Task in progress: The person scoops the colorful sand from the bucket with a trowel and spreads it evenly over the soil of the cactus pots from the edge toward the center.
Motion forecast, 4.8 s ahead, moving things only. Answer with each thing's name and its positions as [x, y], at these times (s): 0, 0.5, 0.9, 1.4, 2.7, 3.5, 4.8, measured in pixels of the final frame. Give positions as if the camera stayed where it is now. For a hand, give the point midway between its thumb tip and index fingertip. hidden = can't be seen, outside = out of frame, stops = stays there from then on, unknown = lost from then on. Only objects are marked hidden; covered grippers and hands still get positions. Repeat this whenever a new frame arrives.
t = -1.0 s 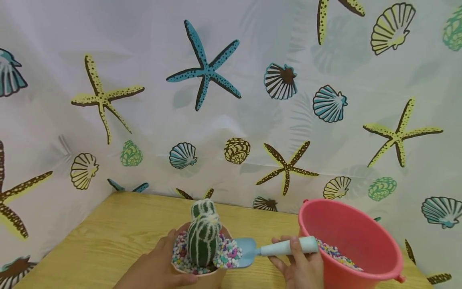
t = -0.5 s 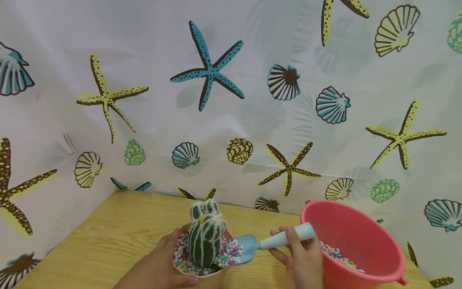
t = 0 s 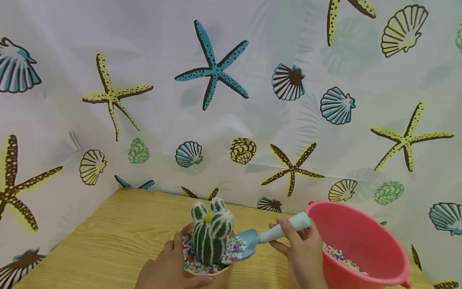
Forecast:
light blue trowel: [265, 238] [268, 230] [271, 223] [261, 228] [299, 209] [381, 215] [371, 247]
right hand: [268, 207] [267, 200] [268, 195] [260, 198] [297, 185] [377, 190] [363, 221]

